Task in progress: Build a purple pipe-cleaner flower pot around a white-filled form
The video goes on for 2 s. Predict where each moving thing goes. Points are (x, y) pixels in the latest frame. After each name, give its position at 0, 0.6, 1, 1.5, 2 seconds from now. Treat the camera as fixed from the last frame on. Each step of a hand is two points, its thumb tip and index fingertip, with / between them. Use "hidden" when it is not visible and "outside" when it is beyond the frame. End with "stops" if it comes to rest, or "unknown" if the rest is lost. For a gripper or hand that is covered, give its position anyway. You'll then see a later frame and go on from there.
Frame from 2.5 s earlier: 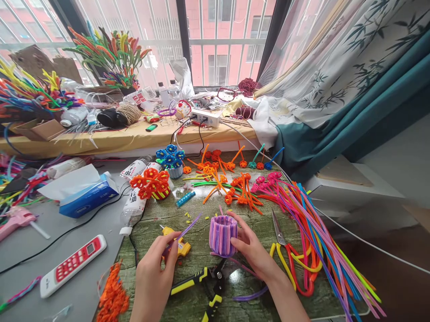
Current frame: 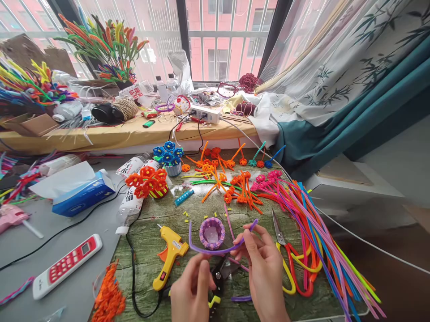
purple pipe cleaner: (216, 253) (207, 258) (208, 254) (200, 247) (201, 246)
left hand: (202, 255)/(206, 252) (208, 244)/(207, 260) (207, 240)/(209, 256) (200, 237)/(200, 248) (202, 235)/(200, 239)
right hand: (245, 231)/(245, 230) (226, 226)/(218, 211) (224, 222)/(214, 217) (222, 223)/(209, 218) (222, 222)/(208, 219)

